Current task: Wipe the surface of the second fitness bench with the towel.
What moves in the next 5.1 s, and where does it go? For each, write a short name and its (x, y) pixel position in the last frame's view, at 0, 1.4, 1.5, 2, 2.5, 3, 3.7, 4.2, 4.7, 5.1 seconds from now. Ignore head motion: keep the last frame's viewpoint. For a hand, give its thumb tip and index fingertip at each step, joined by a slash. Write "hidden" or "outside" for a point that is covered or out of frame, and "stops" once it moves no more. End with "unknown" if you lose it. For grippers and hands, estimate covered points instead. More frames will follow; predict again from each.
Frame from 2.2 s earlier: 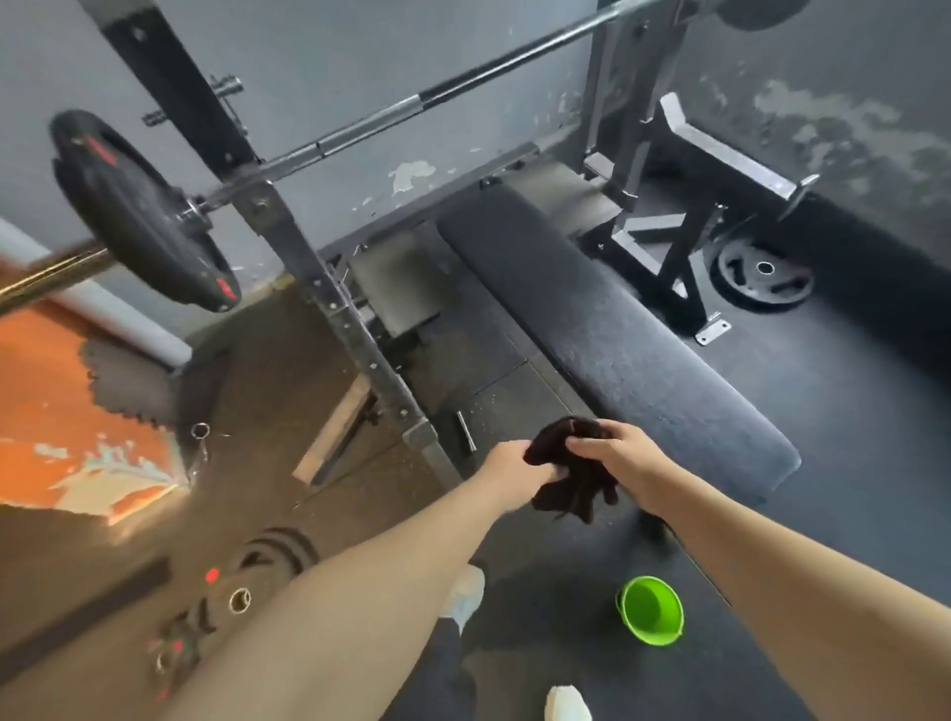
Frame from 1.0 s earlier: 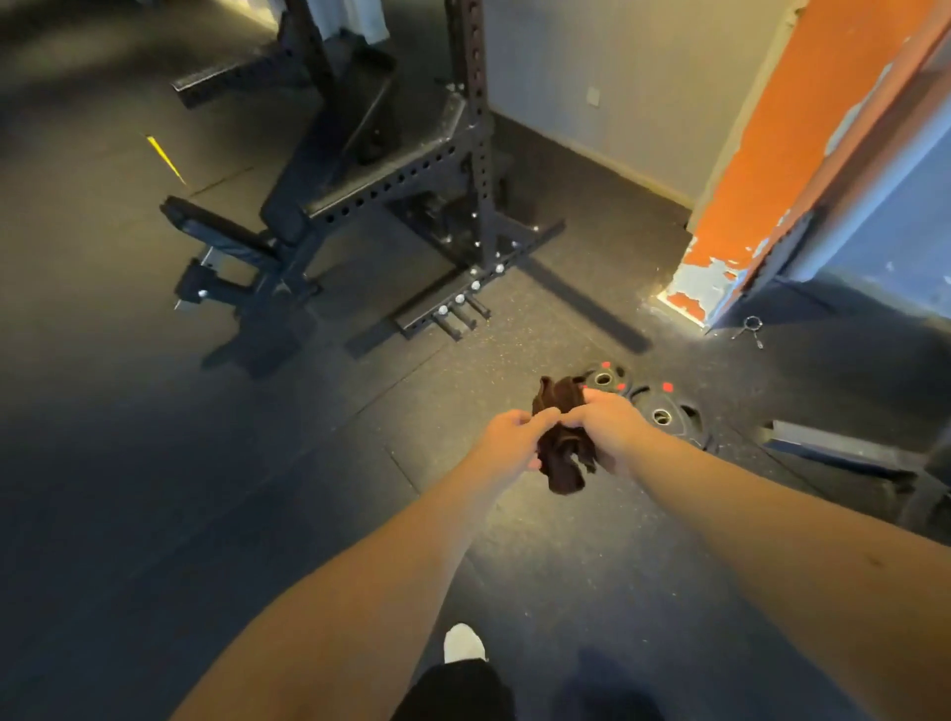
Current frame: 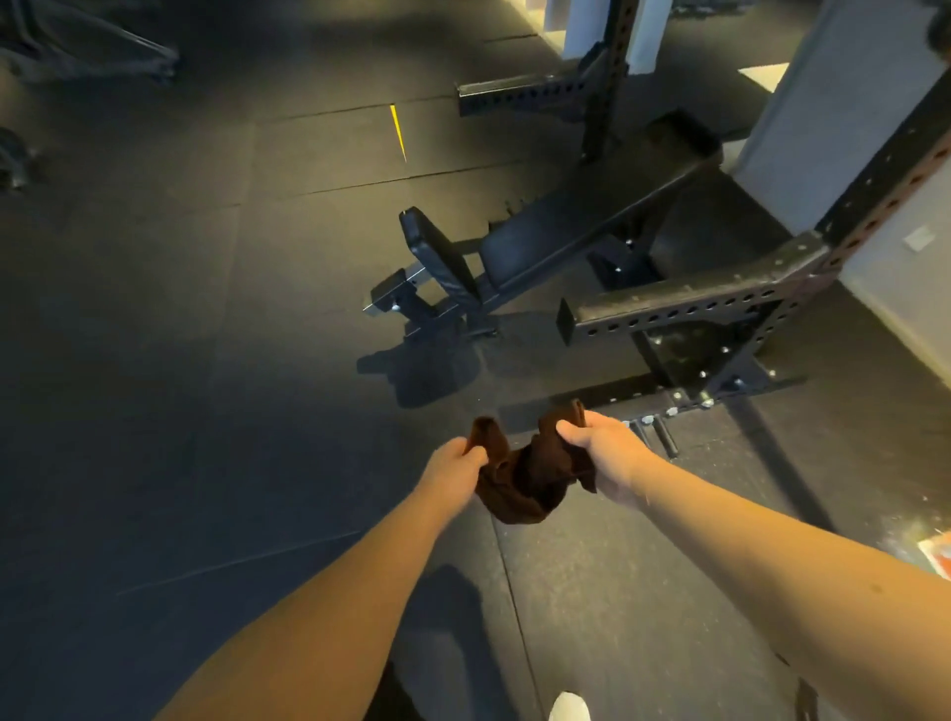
dark brown towel: (529, 470) (405, 158) (403, 152) (409, 124) (455, 110) (486, 91) (504, 50) (496, 33) (578, 84) (616, 116)
left hand: (483, 459)/(487, 465) (410, 128)/(409, 139) (411, 123)/(408, 132) (419, 101)/(422, 108) (462, 93)/(464, 101) (486, 86)/(483, 83) (512, 32)/(502, 43) (498, 13)/(494, 20) (590, 60)/(584, 66) (618, 100)/(621, 106)
right hand: (560, 423)/(548, 428) (423, 143)/(408, 163) (417, 141)/(409, 163) (432, 124)/(423, 138) (452, 116)/(458, 110) (496, 84)/(495, 88) (511, 55)/(506, 62) (514, 28)/(517, 40) (593, 90)/(587, 103) (626, 122)/(627, 129)

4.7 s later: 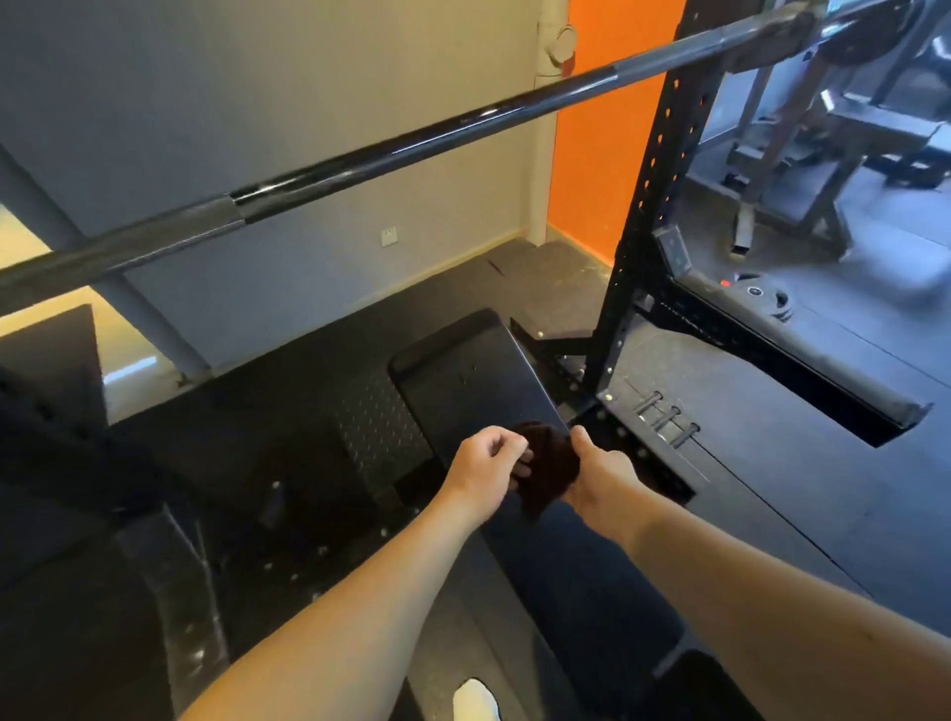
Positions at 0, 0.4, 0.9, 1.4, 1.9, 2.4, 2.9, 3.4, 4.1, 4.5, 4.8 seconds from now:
dark brown towel: (547, 465) (503, 417) (473, 352) (423, 352) (428, 352) (458, 336) (490, 325) (451, 347) (488, 330) (434, 374) (495, 337)
left hand: (519, 439)/(528, 450) (488, 411)/(499, 406) (398, 368)/(386, 352) stops
right hand: (568, 430)/(555, 451) (516, 400)/(512, 403) (456, 369)/(451, 344) (414, 386)/(398, 359) (419, 378)/(408, 351) (437, 359)/(434, 332) (464, 337)/(470, 312) (449, 378)/(440, 351) (467, 353)/(470, 326) (420, 415)/(415, 385) (475, 359)/(478, 332)

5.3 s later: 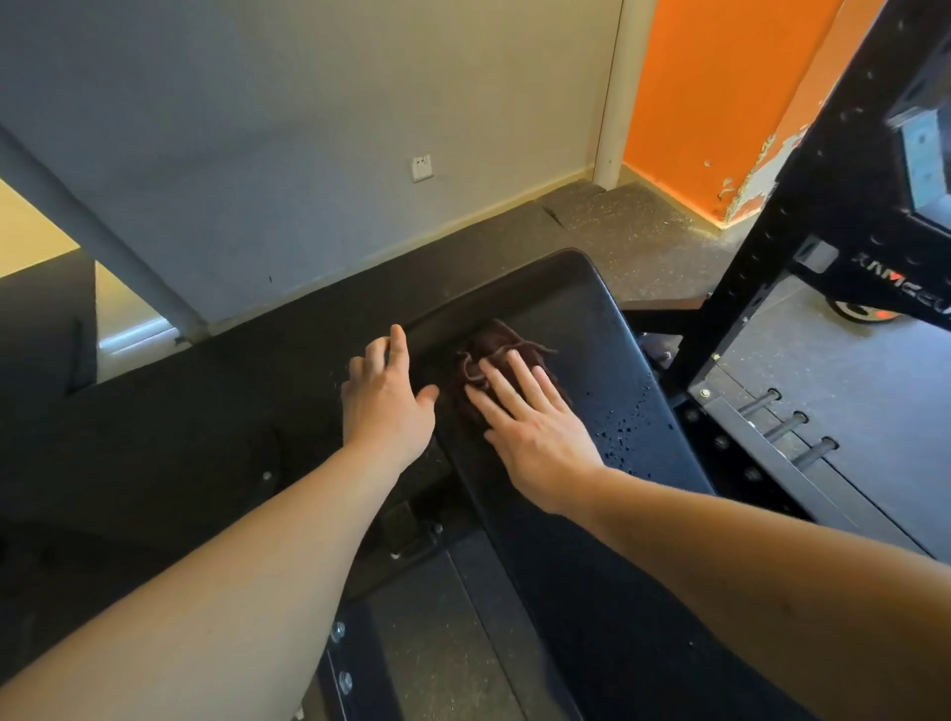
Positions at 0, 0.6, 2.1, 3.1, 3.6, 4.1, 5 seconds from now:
dark brown towel: (502, 366) (553, 373) (547, 364) (555, 437) (574, 498) (621, 455) (652, 406)
left hand: (433, 381)/(393, 321) (448, 407)/(391, 381) (449, 434)/(428, 427) (533, 457)/(516, 360) (570, 486)/(557, 491) (578, 458)/(573, 428) (523, 484)/(533, 405)
right hand: (488, 427)/(473, 378) (514, 417)/(533, 365) (533, 416)/(525, 364) (575, 384)/(549, 384) (597, 466)/(596, 466) (654, 409)/(646, 387) (642, 427)/(651, 391)

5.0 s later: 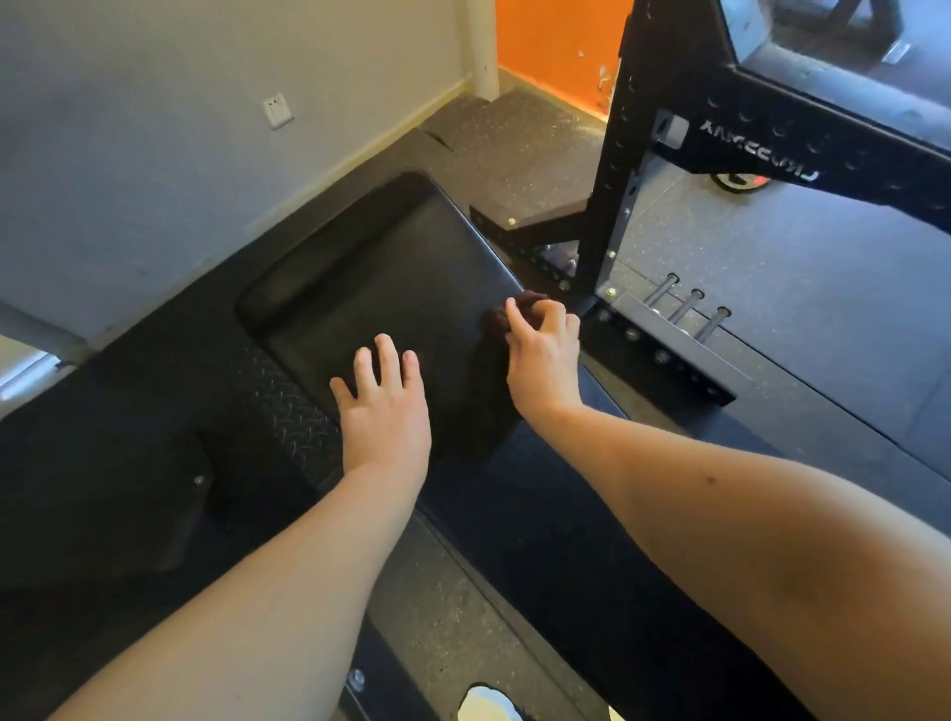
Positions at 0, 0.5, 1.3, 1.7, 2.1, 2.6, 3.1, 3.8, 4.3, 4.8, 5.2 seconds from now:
dark brown towel: (523, 317) (510, 300) (482, 418) (484, 383) (506, 332) (420, 418) (398, 467) (454, 513) (356, 400) (335, 375) (453, 495)
left hand: (413, 422)/(403, 344) (420, 425)/(404, 343) (418, 423)/(402, 342) (418, 422)/(402, 346) (369, 429)/(326, 414) (361, 428)/(330, 416) (360, 426)/(328, 413) (357, 447)/(340, 433) (320, 436)/(337, 427) (343, 453)/(350, 438) (371, 479)/(371, 458)
right hand: (516, 339)/(520, 302) (502, 324)/(503, 286) (485, 457)/(467, 441) (483, 413)/(475, 399) (503, 353)/(495, 337) (428, 458)/(416, 456) (407, 515)/(389, 503) (464, 554)/(446, 537) (360, 419)/(347, 410) (344, 405)/(332, 391) (465, 532)/(447, 514)

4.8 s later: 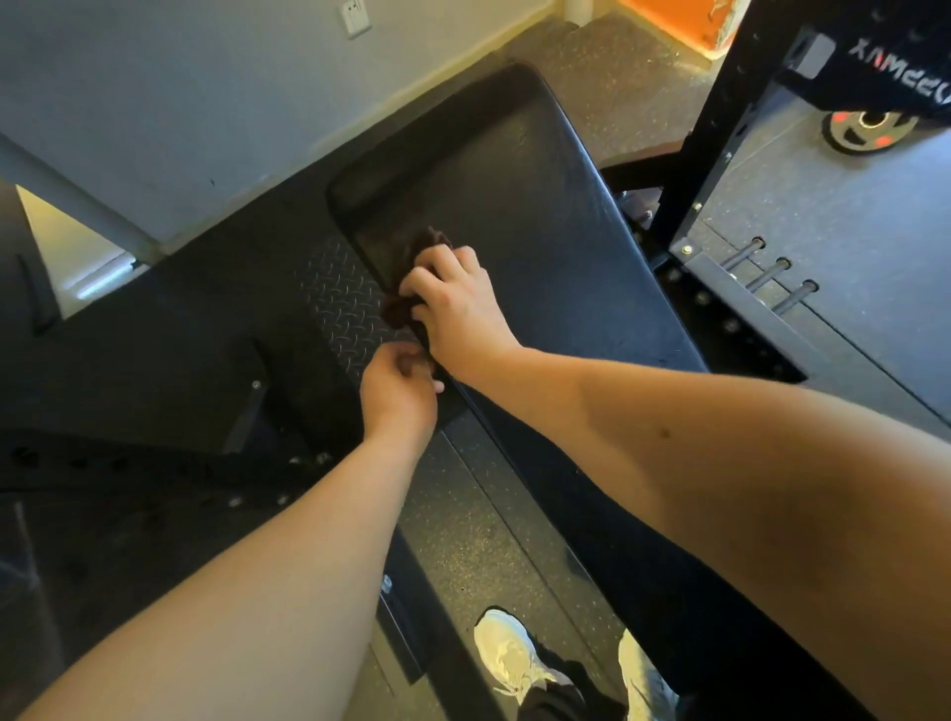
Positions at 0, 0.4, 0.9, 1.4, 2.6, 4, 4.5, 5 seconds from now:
dark brown towel: (418, 278) (517, 417) (522, 352) (579, 323) (600, 369) (680, 356) (619, 322) (626, 342)
left hand: (417, 358)/(424, 344) (439, 388)/(440, 369) (465, 393)/(454, 388) (485, 405)/(462, 390) (526, 415)/(511, 386) (534, 434)/(515, 395) (537, 446)/(515, 403) (536, 443)/(515, 401)
right hand: (422, 310)/(412, 294) (524, 455)/(510, 434) (528, 389)/(510, 370) (587, 362)/(573, 335) (612, 414)/(595, 384) (668, 397)/(663, 359) (604, 353)/(606, 323) (609, 370)/(608, 342)

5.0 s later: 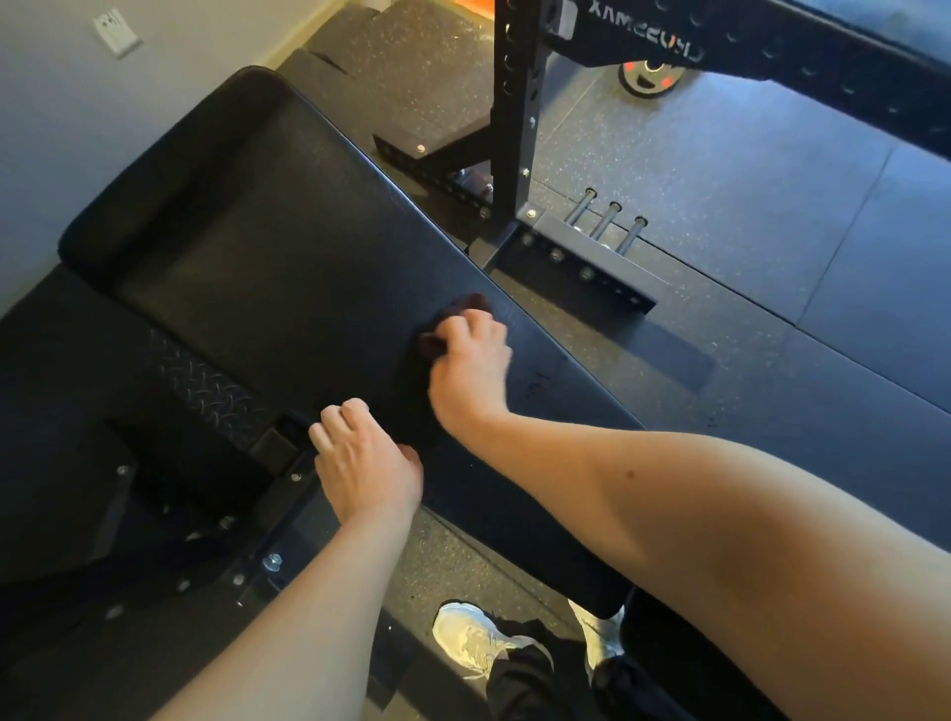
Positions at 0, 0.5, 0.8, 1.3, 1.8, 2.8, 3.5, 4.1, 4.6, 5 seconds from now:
dark brown towel: (453, 326) (559, 359) (464, 362) (546, 372) (539, 357) (457, 414) (459, 625) (547, 608) (540, 439) (481, 418)
left hand: (396, 448)/(363, 414) (396, 449)/(361, 412) (396, 453)/(362, 413) (393, 455)/(361, 415) (394, 468)/(363, 418) (410, 472)/(363, 406) (410, 584)/(376, 538) (535, 598)/(535, 608) (430, 532)/(408, 520) (416, 500)/(383, 484)
right hand: (444, 357)/(437, 331) (550, 396)/(553, 359) (459, 408)/(445, 364) (533, 408)/(533, 369) (540, 394)/(524, 362) (443, 465)/(420, 435) (444, 569)/(420, 600) (544, 575)/(535, 580) (532, 441)/(514, 426) (478, 447)/(466, 426)

